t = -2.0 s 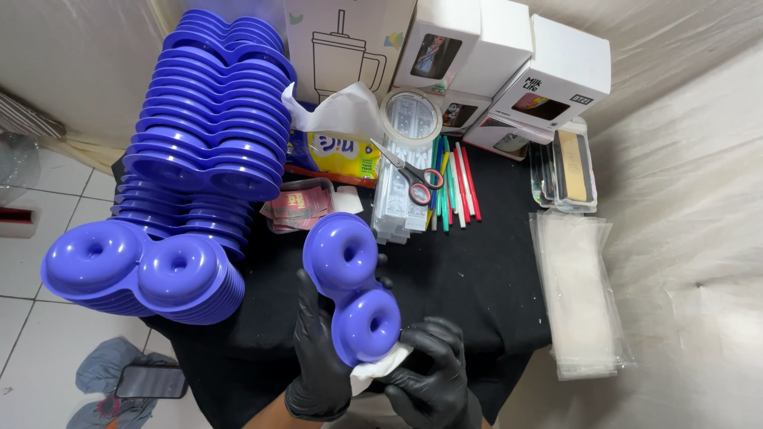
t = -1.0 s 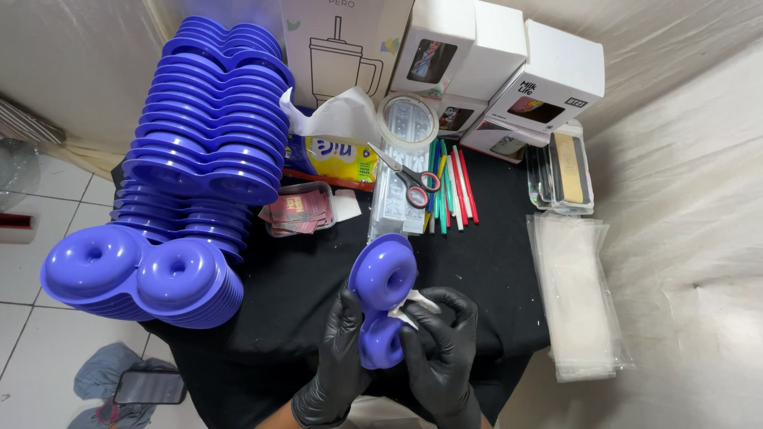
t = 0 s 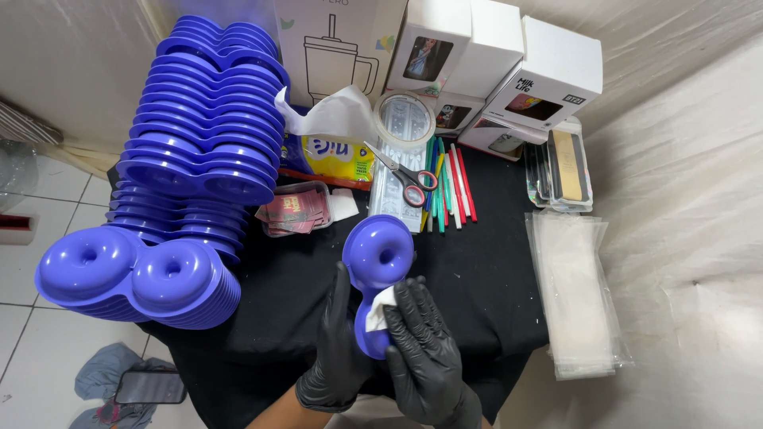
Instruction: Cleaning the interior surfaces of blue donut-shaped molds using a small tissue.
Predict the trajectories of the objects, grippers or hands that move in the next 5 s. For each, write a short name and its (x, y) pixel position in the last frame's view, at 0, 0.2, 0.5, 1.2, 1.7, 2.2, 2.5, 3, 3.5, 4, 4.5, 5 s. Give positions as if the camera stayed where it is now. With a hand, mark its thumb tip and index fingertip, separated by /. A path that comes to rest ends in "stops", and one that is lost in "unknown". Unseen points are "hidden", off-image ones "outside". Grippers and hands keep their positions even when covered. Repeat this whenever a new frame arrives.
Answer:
blue double donut mold: (376, 287) (370, 278) (374, 283) (379, 294) (370, 285) (353, 277) (369, 281) (367, 280) (339, 271) (374, 286) (387, 300) (387, 307)
small white tissue: (380, 310) (361, 331) (391, 331) (397, 331) (371, 315) (393, 345) (398, 317) (435, 328) (403, 341) (429, 300) (448, 315) (429, 330)
left hand: (380, 309)/(336, 270) (364, 298)/(322, 259) (353, 299)/(329, 265) (342, 278)/(382, 279) (339, 272)/(400, 269) (305, 261)/(364, 249) (326, 266)/(380, 266) (310, 269)/(384, 250) (286, 288)/(333, 252) (340, 289)/(354, 283) (351, 276)/(351, 255) (367, 287)/(356, 267)
right hand: (393, 349)/(388, 310) (378, 371)/(367, 337) (394, 352)/(395, 330) (405, 326)/(396, 324) (387, 358)/(383, 306) (409, 379)/(394, 344) (398, 362)/(396, 321) (437, 333)/(432, 332) (383, 378)/(400, 334) (415, 338)/(425, 294) (452, 323)/(457, 313) (424, 333)/(429, 312)

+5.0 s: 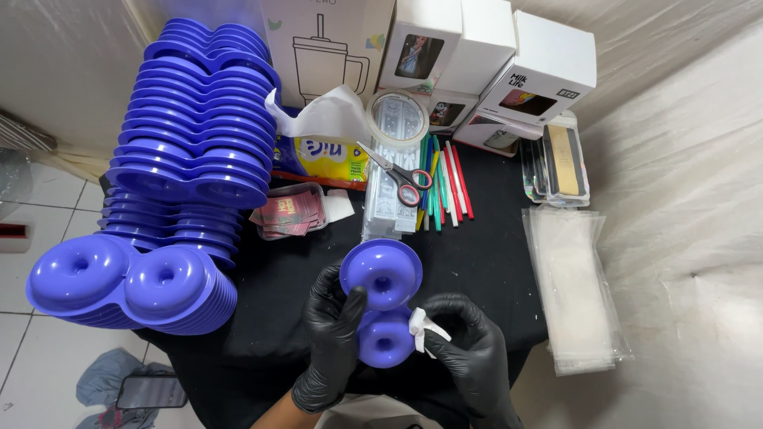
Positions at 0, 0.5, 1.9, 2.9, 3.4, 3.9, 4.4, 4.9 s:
blue double donut mold: (383, 306) (389, 306) (395, 308) (404, 309) (406, 312) (398, 311) (400, 314) (395, 309)
small white tissue: (424, 329) (420, 312) (433, 295) (415, 301) (428, 285) (420, 301) (389, 284) (416, 286)
left hand: (362, 287)/(351, 267) (360, 286)/(360, 260) (395, 297)/(376, 257) (402, 289)/(388, 251) (389, 284)/(401, 264) (383, 285)/(394, 262) (362, 274)/(392, 273) (356, 269)/(403, 254)
right hand: (420, 332)/(425, 311) (410, 306)/(415, 312) (436, 311)/(437, 294) (434, 313)/(429, 298) (446, 302)/(450, 289) (434, 319)/(421, 323) (412, 301)/(399, 286) (448, 301)/(433, 288)

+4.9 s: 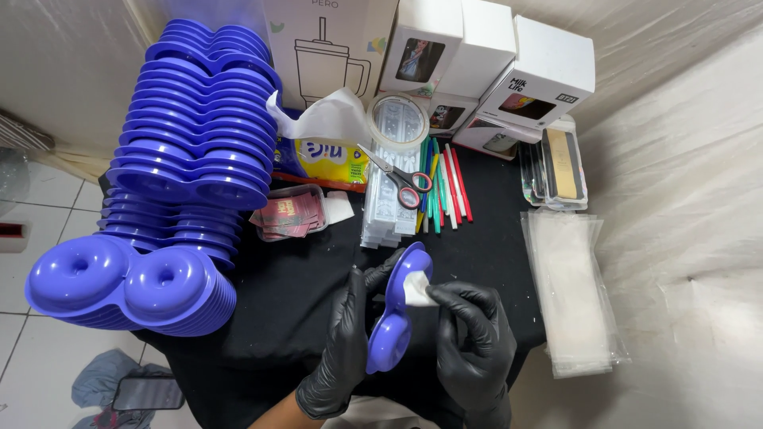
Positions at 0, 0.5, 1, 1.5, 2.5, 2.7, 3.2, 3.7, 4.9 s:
small white tissue: (417, 288) (381, 287) (390, 317) (429, 319) (431, 271) (395, 278) (417, 307) (409, 294) (401, 290)
left hand: (358, 271)/(404, 257) (348, 287)/(364, 272) (381, 283)/(385, 303) (365, 282)/(371, 261) (381, 294)/(384, 278) (373, 296)/(384, 273) (357, 291)/(371, 274) (370, 288)/(381, 307) (372, 307)/(367, 279)
right hand: (449, 303)/(434, 291) (403, 324)/(389, 290) (418, 330)/(402, 309) (455, 317)/(436, 312) (444, 291)/(443, 265) (427, 302)/(405, 280) (446, 317)/(427, 304) (404, 319)/(408, 291) (399, 338)/(397, 301)

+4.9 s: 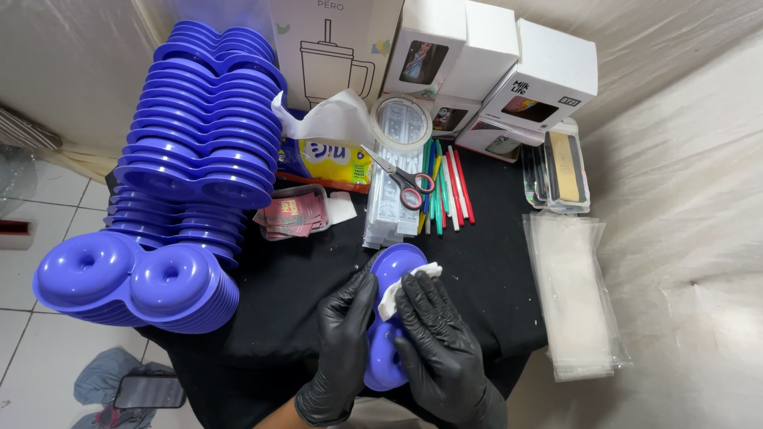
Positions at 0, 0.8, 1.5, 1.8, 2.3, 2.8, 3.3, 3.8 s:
blue double donut mold: (389, 321) (407, 336) (405, 336) (404, 336) (395, 338) (393, 356) (397, 340) (368, 278)
small white tissue: (403, 290) (437, 319) (420, 320) (415, 315) (437, 304) (415, 310) (424, 331) (443, 288)
left hand: (374, 307)/(369, 279) (388, 305)/(392, 290) (391, 304)/(402, 289) (392, 303)/(405, 302) (385, 310)/(396, 284) (391, 323)/(384, 347) (385, 309)/(395, 287) (383, 301)/(416, 296)
right hand: (401, 338)/(399, 300) (427, 330)/(446, 321) (413, 334)/(420, 318) (405, 325)/(418, 317) (434, 316)/(451, 297) (411, 331)/(419, 313) (437, 349)/(435, 336) (454, 288)/(455, 275)

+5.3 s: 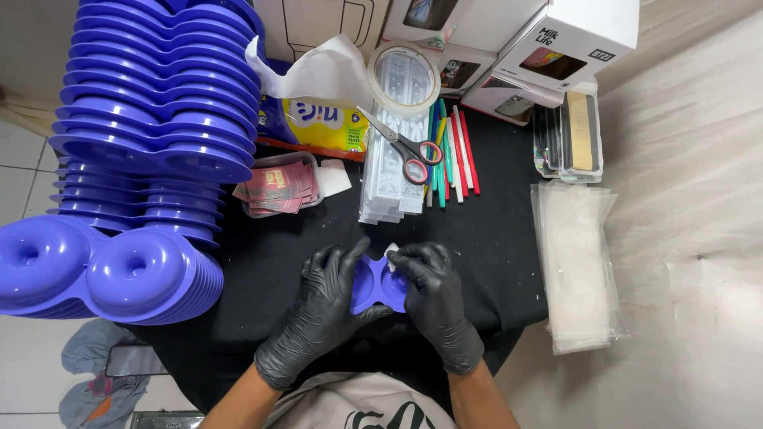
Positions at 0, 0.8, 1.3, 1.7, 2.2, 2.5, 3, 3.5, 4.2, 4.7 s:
blue double donut mold: (377, 282) (373, 284) (370, 278) (370, 280) (369, 280) (369, 279) (367, 277) (366, 282) (362, 266) (352, 237)
small white tissue: (392, 255) (440, 282) (373, 290) (388, 298) (435, 264) (419, 279) (409, 254) (390, 251) (375, 274) (403, 254)
left hand: (392, 310)/(365, 243) (366, 316)/(345, 245) (360, 305)/(344, 250) (359, 305)/(346, 251) (355, 306)/(343, 249) (352, 306)/(345, 248) (352, 308)/(346, 251) (365, 311)/(343, 248) (369, 294)/(361, 209) (319, 239)/(331, 207)
right hand: (411, 265)/(389, 253) (451, 291)/(444, 280) (374, 304)/(376, 290) (419, 313)/(389, 300) (451, 273)/(441, 267) (417, 290)/(424, 282) (409, 262)/(413, 255) (392, 262)/(391, 253) (376, 286)/(380, 274) (399, 265)/(400, 244)

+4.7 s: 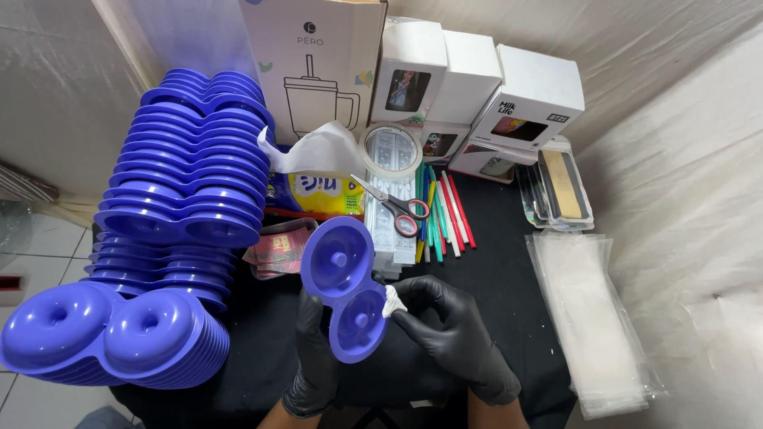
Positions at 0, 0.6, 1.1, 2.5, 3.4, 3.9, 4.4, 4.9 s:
blue double donut mold: (347, 292) (394, 296) (388, 306) (389, 301) (391, 299) (408, 293) (403, 339) (398, 347)
small white tissue: (393, 302) (424, 307) (437, 295) (430, 281) (409, 287) (429, 269) (417, 275) (404, 311)
left hand: (315, 293)/(327, 265) (379, 258)/(400, 223) (361, 279)/(387, 290) (364, 266)/(381, 220) (398, 332)/(386, 267) (403, 309)/(408, 257) (401, 290)/(422, 267) (387, 347)/(412, 322)
right hand: (390, 313)/(390, 292) (416, 317)/(424, 298) (432, 302)/(433, 287) (430, 287)/(436, 276) (403, 293)/(408, 289) (424, 272)/(432, 264) (421, 287)/(421, 271) (398, 320)/(390, 314)

